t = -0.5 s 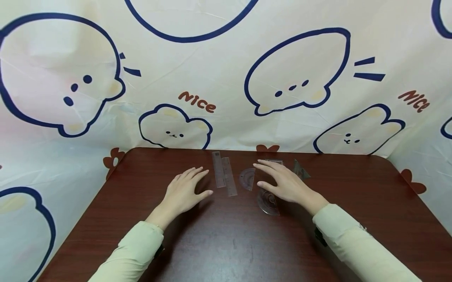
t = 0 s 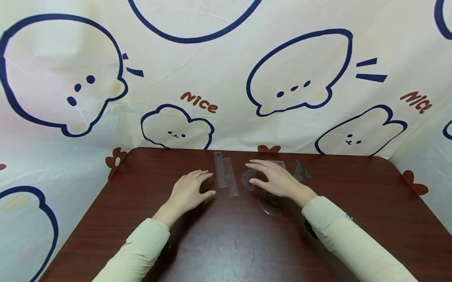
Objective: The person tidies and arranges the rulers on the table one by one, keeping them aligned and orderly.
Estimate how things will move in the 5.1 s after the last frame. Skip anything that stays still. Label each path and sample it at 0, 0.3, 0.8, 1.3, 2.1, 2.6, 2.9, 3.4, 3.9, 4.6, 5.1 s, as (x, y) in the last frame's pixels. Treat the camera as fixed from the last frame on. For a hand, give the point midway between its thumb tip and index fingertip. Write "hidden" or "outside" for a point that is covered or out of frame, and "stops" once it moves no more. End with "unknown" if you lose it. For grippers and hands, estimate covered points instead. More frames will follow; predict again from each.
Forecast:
left hand: (209, 183) (211, 183) (214, 182) (216, 179) (218, 180) (218, 179) (217, 180) (215, 181) stops
right hand: (244, 173) (238, 172) (234, 167) (229, 163) (223, 158) (216, 158) (215, 157) (213, 157) (212, 158) (213, 157) (212, 154)

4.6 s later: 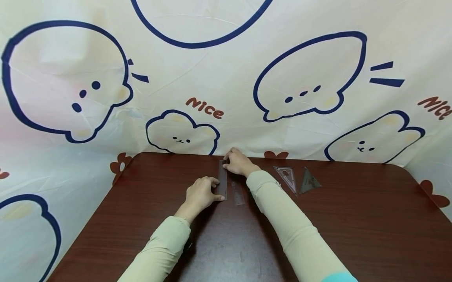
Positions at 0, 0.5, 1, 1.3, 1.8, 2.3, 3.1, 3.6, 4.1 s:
clear straight ruler with dark logo: (222, 179) (222, 178) (223, 178) (223, 177) (220, 181) (214, 188) (192, 198) (177, 205) (161, 214)
left hand: (217, 190) (217, 190) (217, 191) (217, 191) (214, 194) (208, 202) (186, 214) (170, 221) (154, 231)
right hand: (219, 163) (217, 160) (219, 159) (219, 158) (218, 161) (212, 167) (192, 175) (179, 181) (167, 189)

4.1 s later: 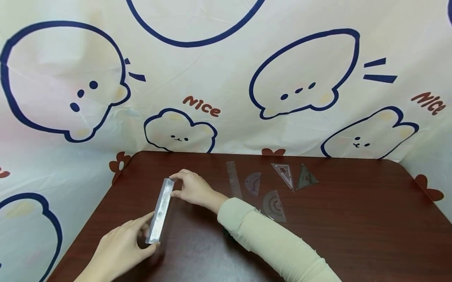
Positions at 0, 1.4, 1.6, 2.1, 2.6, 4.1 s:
clear straight ruler with dark logo: (160, 211) (143, 220) (141, 221) (134, 226) stops
left hand: (153, 228) (132, 244) (130, 245) (127, 248) (127, 247) (159, 230)
right hand: (165, 186) (150, 200) (151, 202) (145, 205) (144, 204) (169, 188)

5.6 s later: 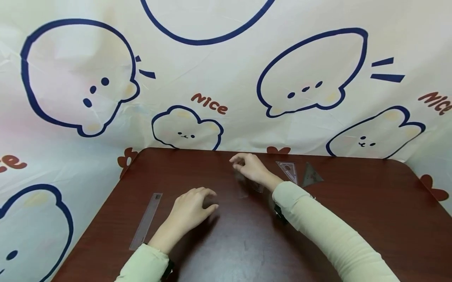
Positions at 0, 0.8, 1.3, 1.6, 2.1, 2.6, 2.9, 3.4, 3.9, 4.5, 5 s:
left hand: (212, 201) (236, 192) (238, 193) (238, 193) (238, 193) (238, 193) (238, 193) (235, 191) (234, 191) (233, 193) (227, 192)

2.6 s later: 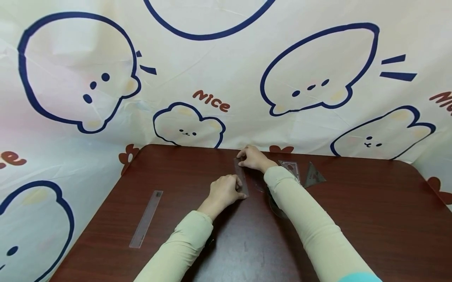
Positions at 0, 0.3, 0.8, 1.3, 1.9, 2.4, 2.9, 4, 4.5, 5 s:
clear straight ruler with scale markings: (242, 177) (241, 177) (241, 178) (240, 176) (240, 174) (235, 177) (220, 183) (185, 209) (175, 216) (167, 219)
left hand: (239, 192) (239, 192) (237, 190) (235, 190) (234, 192) (228, 191) (211, 198) (175, 228) (166, 234) (157, 239)
right hand: (233, 161) (233, 160) (234, 159) (233, 156) (233, 155) (231, 156) (219, 162) (186, 186) (178, 192) (172, 196)

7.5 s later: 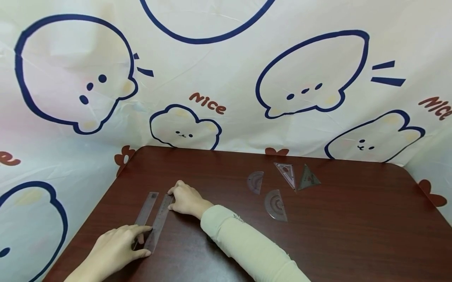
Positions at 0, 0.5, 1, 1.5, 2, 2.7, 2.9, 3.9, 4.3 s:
clear straight ruler with scale markings: (158, 223) (161, 220) (164, 209) stops
left hand: (148, 243) (151, 240) (162, 231) (175, 222) (185, 218) (199, 212) (207, 212) (225, 201) (230, 199)
right hand: (163, 201) (162, 199) (168, 196) (178, 194) (185, 191) (204, 189) (207, 187) (234, 178) (243, 175)

